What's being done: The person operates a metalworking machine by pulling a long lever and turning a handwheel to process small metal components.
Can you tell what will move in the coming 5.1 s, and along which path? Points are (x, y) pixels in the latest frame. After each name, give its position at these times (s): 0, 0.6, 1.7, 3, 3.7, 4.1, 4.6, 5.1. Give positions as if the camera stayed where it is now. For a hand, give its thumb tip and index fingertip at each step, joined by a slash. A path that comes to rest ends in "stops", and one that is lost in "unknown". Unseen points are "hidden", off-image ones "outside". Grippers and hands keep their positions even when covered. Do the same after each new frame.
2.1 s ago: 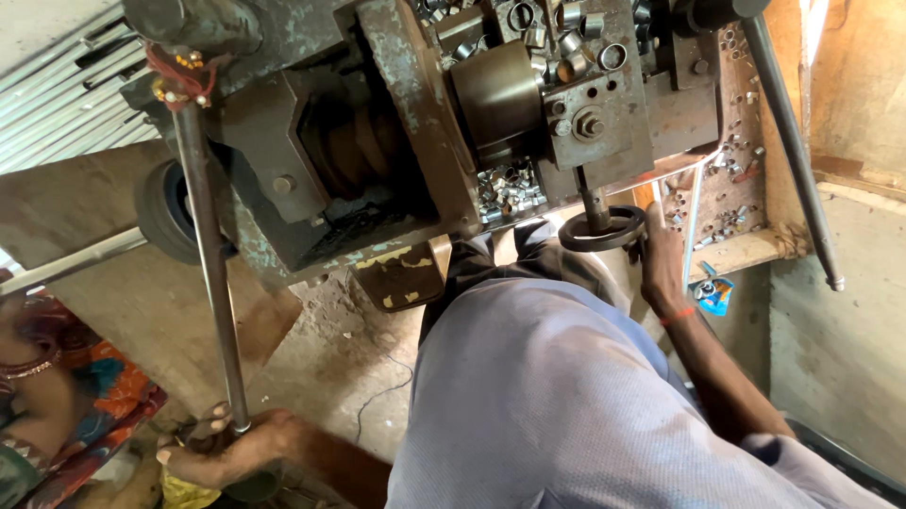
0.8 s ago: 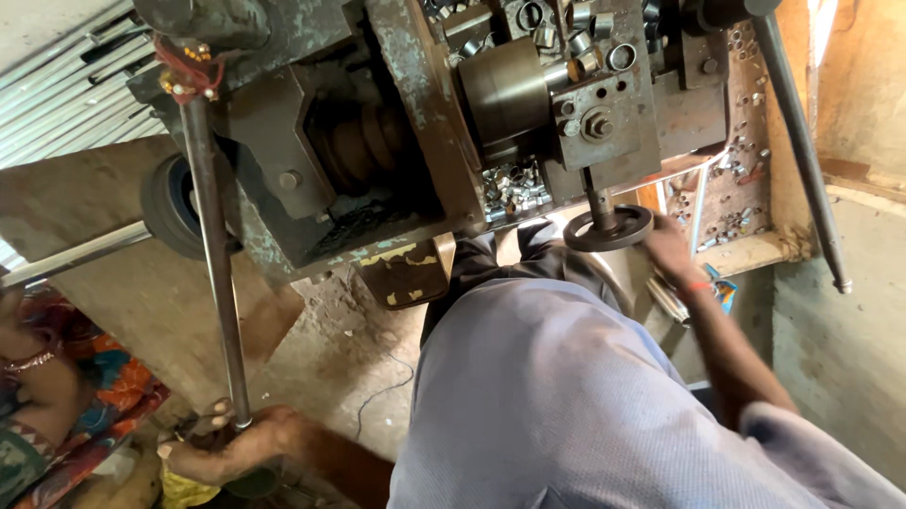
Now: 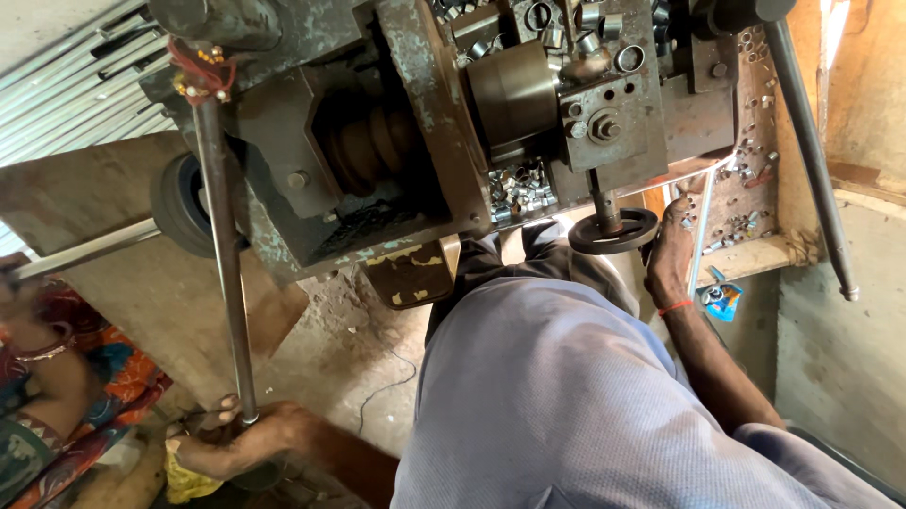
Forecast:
left hand: (171, 448)/(197, 425) (170, 447)/(180, 427) (195, 436)/(185, 438) (220, 416)/(189, 439) (254, 409)/(210, 445) (175, 450)/(194, 424) stops
right hand: (681, 201)/(657, 240) (612, 232)/(610, 233) (583, 249)/(579, 244) (605, 239)/(594, 231) (580, 252)/(575, 244) (584, 262)/(576, 251) (591, 255)/(581, 257) (691, 205)/(667, 245)

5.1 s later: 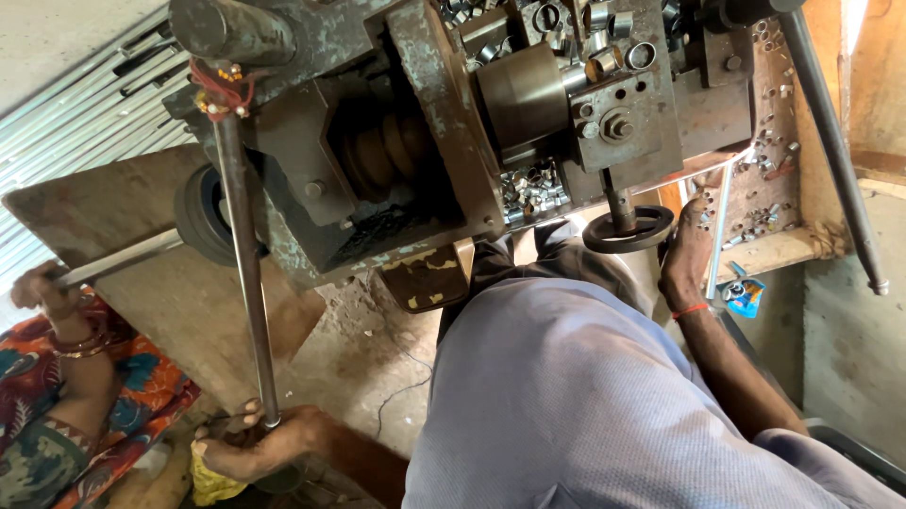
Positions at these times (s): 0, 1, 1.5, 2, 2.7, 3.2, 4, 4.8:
left hand: (199, 450)/(215, 424) (206, 452)/(211, 429) (271, 413)/(229, 451) (194, 454)/(204, 432) (208, 451)/(230, 426) (203, 448)/(216, 421) (192, 445)/(205, 422) (271, 415)/(241, 446)
right hand: (704, 202)/(681, 243) (640, 261)/(624, 267) (603, 249)/(597, 242) (593, 265)/(588, 255) (689, 212)/(649, 226) (705, 195)/(677, 243) (581, 248)/(586, 243) (622, 241)/(619, 231)

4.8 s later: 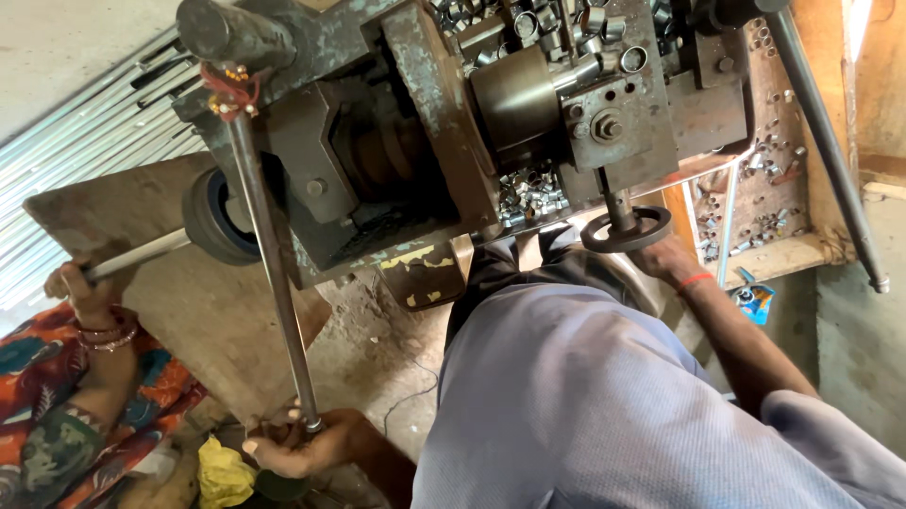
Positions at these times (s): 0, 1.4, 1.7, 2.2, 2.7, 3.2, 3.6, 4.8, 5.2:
long steel lever with red thread: (275, 269) (300, 260) (304, 257) (292, 223) (292, 232) (292, 237) stops
black handwheel: (626, 229) (644, 220) (631, 212) (625, 206) (629, 245) stops
bunch of cut metal rings: (595, 42) (595, 42) (595, 42) (595, 42) (595, 42) (595, 42) (612, 40) (611, 22) (606, 17)
left hand: (281, 412)/(251, 440) (297, 407)/(295, 410) (305, 396)/(315, 385) (342, 374)/(327, 357) (351, 372)/(355, 353) (356, 371)/(348, 357) stops
right hand: (626, 243)/(623, 233) (612, 233)/(602, 231) (605, 227)/(593, 226) (609, 235)/(624, 228) (687, 185)/(698, 160) (671, 72)/outside (667, 70)/outside (651, 39)/outside (656, 30)/outside

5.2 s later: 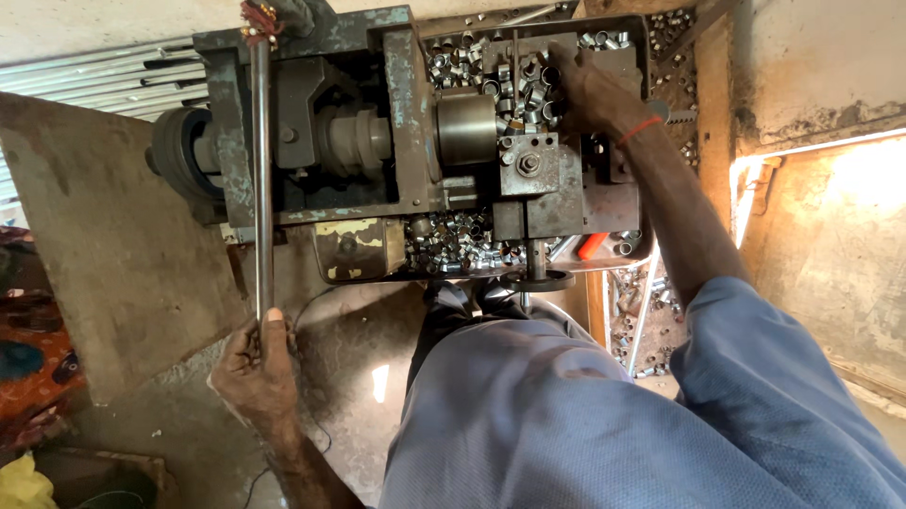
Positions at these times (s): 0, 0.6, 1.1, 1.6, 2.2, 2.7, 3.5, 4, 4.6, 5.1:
long steel lever with red thread: (263, 180) (258, 182) (259, 175) (265, 181) (262, 181) (261, 184) (263, 182) (263, 192) (268, 200) (219, 190)
bunch of cut metal rings: (529, 96) (525, 95) (519, 94) (513, 96) (507, 88) (472, 54) (472, 54) hidden hidden hidden
left hand: (273, 314)/(266, 312) (271, 318)/(266, 314) (270, 315)/(266, 311) (274, 319)/(267, 315) (272, 322)/(266, 317) (272, 321)/(267, 318) (271, 325)/(269, 321) (270, 326)/(269, 321) (272, 327)/(271, 320) (260, 338)/(269, 342)
right hand: (567, 132)/(555, 53) (568, 113)/(550, 33) (555, 117)/(538, 78) (532, 129)/(532, 81) (517, 124)/(511, 90) (515, 111)/(506, 102) (538, 86)/(536, 82) unknown

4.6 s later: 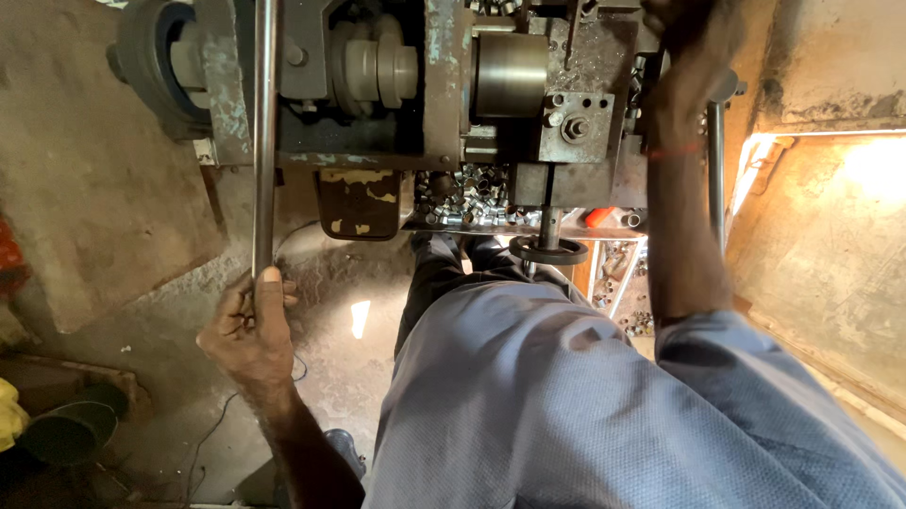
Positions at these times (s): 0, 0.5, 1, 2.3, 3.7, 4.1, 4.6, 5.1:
long steel lever with red thread: (265, 124) (207, 106) (186, 142) (259, 149) (255, 174) (273, 177) stops
left hand: (267, 273)/(265, 265) (254, 285)/(262, 290) (258, 281)/(256, 259) (282, 285)/(235, 237) (282, 293)/(263, 274) (292, 293)/(268, 255) (292, 295)/(268, 255) (291, 289)/(262, 247)
right hand: outside/(686, 20) (598, 204)/(606, 211) (546, 196)/(555, 207) (457, 266)/(466, 251) (498, 193)/(511, 183) (474, 190)/(484, 174) (472, 180)/(475, 166) (487, 194)/(472, 174)

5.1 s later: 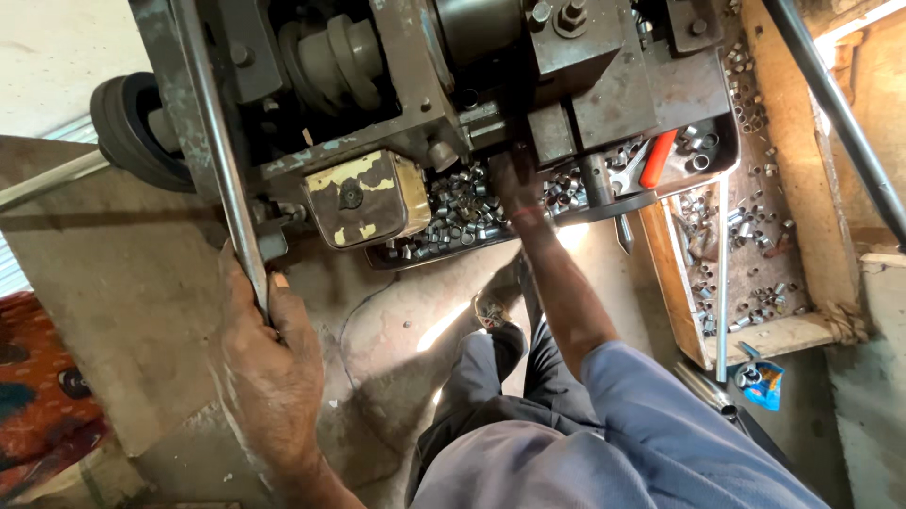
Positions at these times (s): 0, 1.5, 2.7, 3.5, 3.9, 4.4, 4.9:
long steel lever with red thread: (221, 148) (208, 130) (193, 89) (197, 168) (209, 204) (216, 214) (216, 211)
short steel rod: hidden hidden (574, 254) (766, 6) (727, 19) (724, 14) (752, 20)
left hand: (279, 283)/(237, 242) (275, 289)/(246, 261) (267, 265)/(234, 248) (247, 325)/(235, 319) (253, 352)/(248, 355) (268, 359)/(272, 371) (252, 332)/(297, 362)
right hand: (526, 177)/(503, 161) (496, 175)/(503, 164) (584, 292)/(589, 280) (825, 11)/(811, 10) (738, 25)/(726, 20) (749, 10)/(741, 1) (790, 13)/(792, 9)

